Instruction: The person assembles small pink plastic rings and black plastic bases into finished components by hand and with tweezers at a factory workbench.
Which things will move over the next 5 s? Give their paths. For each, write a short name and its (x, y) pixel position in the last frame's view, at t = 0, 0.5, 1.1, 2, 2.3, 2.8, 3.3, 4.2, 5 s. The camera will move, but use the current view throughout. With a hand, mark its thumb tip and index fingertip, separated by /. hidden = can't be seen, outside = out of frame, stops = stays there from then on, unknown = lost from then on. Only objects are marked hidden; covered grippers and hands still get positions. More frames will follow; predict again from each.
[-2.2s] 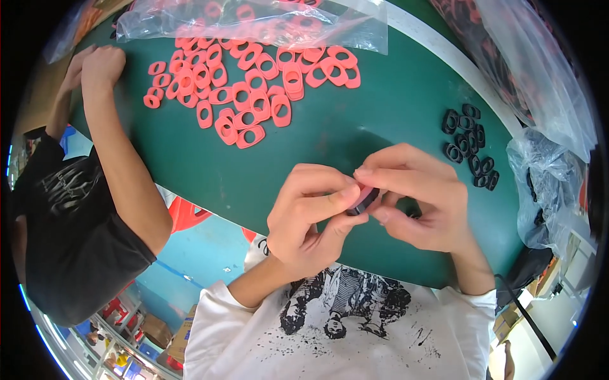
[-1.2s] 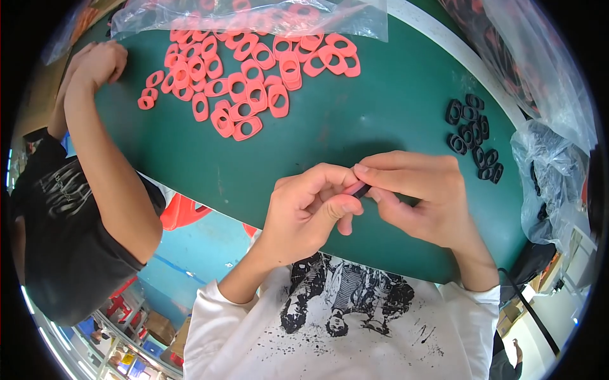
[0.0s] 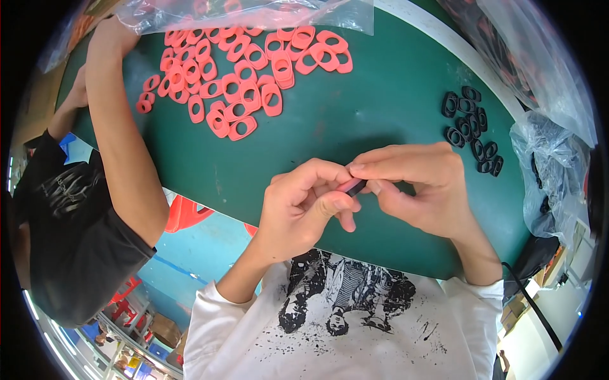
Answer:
pink and black ring assembly: (353, 187) (350, 180) (352, 189) (349, 182) (350, 176) (328, 182) (350, 192) (353, 198) (349, 203)
left hand: (350, 197)/(351, 179) (335, 188)/(346, 176) (339, 198)/(347, 183) (339, 191)/(348, 179) (342, 185)/(350, 173) (289, 169)/(324, 170) (339, 221)/(348, 188) (365, 218)/(348, 201) (356, 219)/(352, 185)
right hand: (380, 186)/(354, 171) (378, 180)/(356, 165) (374, 178)/(356, 169) (358, 192)/(371, 180) (361, 173)/(369, 172) (371, 196)/(375, 185) (361, 193)/(376, 181) (361, 211)/(369, 189) (369, 205)/(362, 201)

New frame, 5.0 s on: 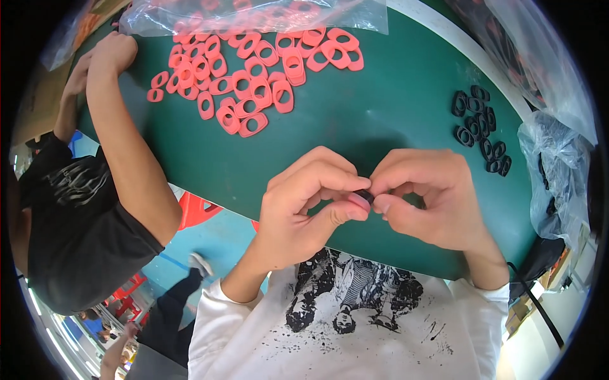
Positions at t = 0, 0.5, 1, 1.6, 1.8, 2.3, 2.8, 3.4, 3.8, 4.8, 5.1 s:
pink and black ring assembly: (361, 199) (350, 204) (353, 203) (358, 202) (358, 203) (361, 198) (355, 192) (360, 201) (354, 181) (359, 168) (373, 163)
left hand: (367, 215)/(364, 181) (351, 208)/(348, 186) (356, 211)/(354, 187) (362, 210)/(359, 186) (358, 209)/(361, 192) (364, 212)/(362, 191) (351, 201)/(346, 175) (353, 194)/(361, 180) (349, 191)/(362, 164) (349, 168)/(358, 152) (364, 172)/(374, 143)
right hand: (380, 202)/(373, 198) (375, 200)/(377, 194) (374, 217)/(371, 202) (375, 207)/(376, 200) (380, 209)/(386, 206) (382, 218)/(389, 210) (375, 200)/(375, 195) (378, 204)/(374, 204) (366, 197)/(362, 197) (379, 178)/(368, 171) (376, 183)/(387, 152)

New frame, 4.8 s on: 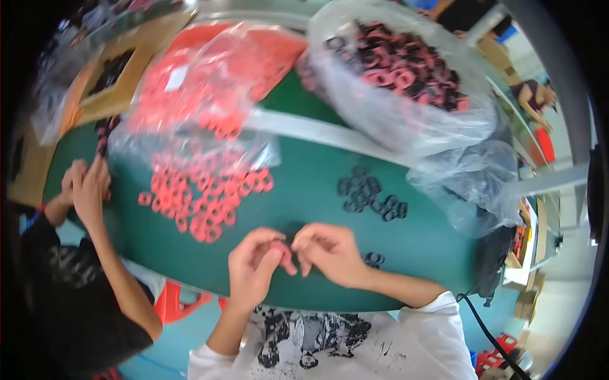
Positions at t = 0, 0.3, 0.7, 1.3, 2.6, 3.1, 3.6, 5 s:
pink and black ring assembly: (285, 248) (288, 243) (300, 256) (296, 237) (307, 253) (305, 252) (331, 252) (332, 258)
left hand: (278, 250)/(282, 239) (282, 249)/(287, 231) (298, 258)/(296, 245) (294, 242)/(291, 232) (298, 254)/(301, 253) (302, 250)/(299, 257) (298, 242)/(306, 249) (311, 266)/(316, 258)
right hand: (298, 251)/(291, 249) (295, 254)/(293, 234) (298, 259)/(296, 239) (301, 246)/(297, 230) (318, 257)/(316, 247) (327, 260)/(312, 249) (334, 257)/(333, 240) (334, 264)/(332, 248)

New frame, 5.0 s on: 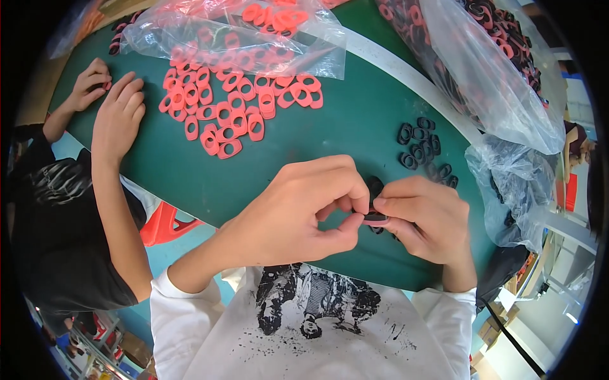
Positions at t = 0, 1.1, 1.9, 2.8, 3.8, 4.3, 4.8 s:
pink and black ring assembly: (375, 216) (389, 216) (354, 189) (361, 185) (359, 174) (362, 180) (357, 190)
left hand: (345, 219)/(357, 211) (359, 232)/(367, 220) (353, 202)/(357, 173) (353, 194)/(364, 167) (353, 190)/(363, 150) (362, 195)/(372, 162) (359, 206)/(353, 184)
right hand: (373, 224)/(380, 204) (386, 222)/(398, 204) (366, 203)/(368, 191) (366, 194)/(377, 188) (381, 184)/(382, 171) (374, 193)/(373, 179) (362, 193)/(365, 180)

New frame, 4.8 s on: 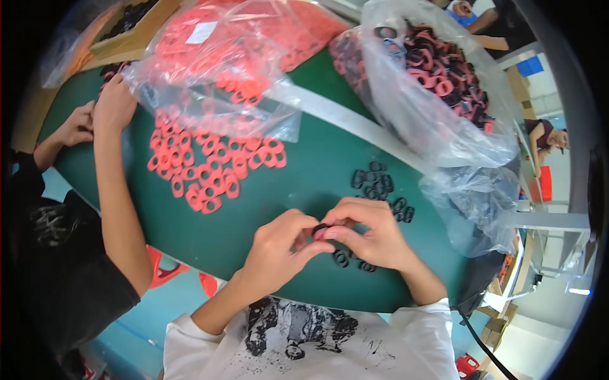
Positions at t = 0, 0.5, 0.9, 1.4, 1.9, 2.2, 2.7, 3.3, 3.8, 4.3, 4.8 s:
black oval plastic base: hidden hidden (365, 200) (339, 203) (328, 204) (323, 210) (306, 224) stops
black oval plastic base: hidden hidden hidden hidden hidden hidden (357, 177) (361, 179) (346, 183) (314, 189) (308, 189)
pink plastic ring: (267, 156) (267, 156) (267, 156) (277, 190) (286, 221) (305, 223) (299, 224) hidden hidden hidden hidden
pink plastic ring: (280, 159) (280, 159) (280, 159) (280, 159) (280, 159) (280, 159) (280, 159) (289, 176) (296, 191) (307, 189) (298, 191)
left hand: (325, 244)/(317, 228) (304, 240)/(283, 247) (280, 207)/(275, 197) (286, 191)/(280, 182) (278, 226)/(274, 213) (296, 236)/(295, 216) (273, 213)/(271, 205) (296, 199)/(290, 196) (288, 196)/(284, 183) (292, 198)/(301, 178) (285, 193)/(297, 181)
right hand: (325, 234)/(326, 224) (539, 113)/(532, 102) (368, 215)/(372, 207) (344, 213)/(340, 200) (330, 219)/(335, 199) (327, 223)/(329, 202) (316, 231)/(308, 216) (372, 186)/(376, 168) (349, 195)/(353, 181) (316, 201)/(322, 187) (311, 204)/(313, 183)

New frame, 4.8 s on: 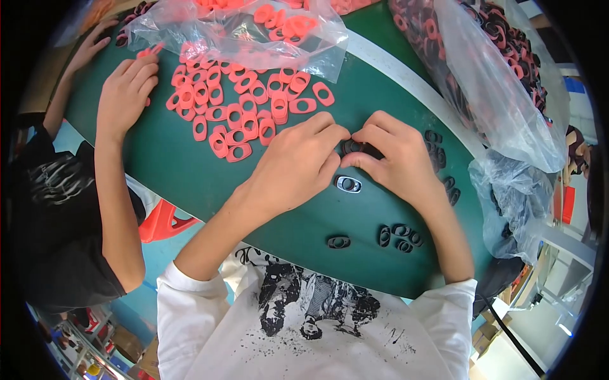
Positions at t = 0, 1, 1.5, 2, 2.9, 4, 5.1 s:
black oval plastic base: (348, 184) (356, 181) (334, 139) (301, 144) (325, 199) stops
black oval plastic base: (353, 148) (358, 148) (339, 108) (307, 99) (330, 176) stops
pink plastic ring: hidden hidden (336, 140) (305, 143) hidden hidden hidden
pink plastic ring: (344, 148) (343, 122) (341, 106) hidden hidden hidden hidden
left hand: (327, 149)/(343, 136) (339, 186)/(354, 168) (327, 150)/(335, 128) (290, 158)/(293, 126) (301, 204)/(304, 187) (251, 202)/(245, 196) (296, 180)/(291, 176)
right hand: (353, 165)/(360, 141) (397, 214)/(395, 181) (321, 237)/(337, 195) (253, 321)/(241, 306) (364, 240)/(371, 228) (305, 195)/(314, 130) (343, 93)/(336, 79)

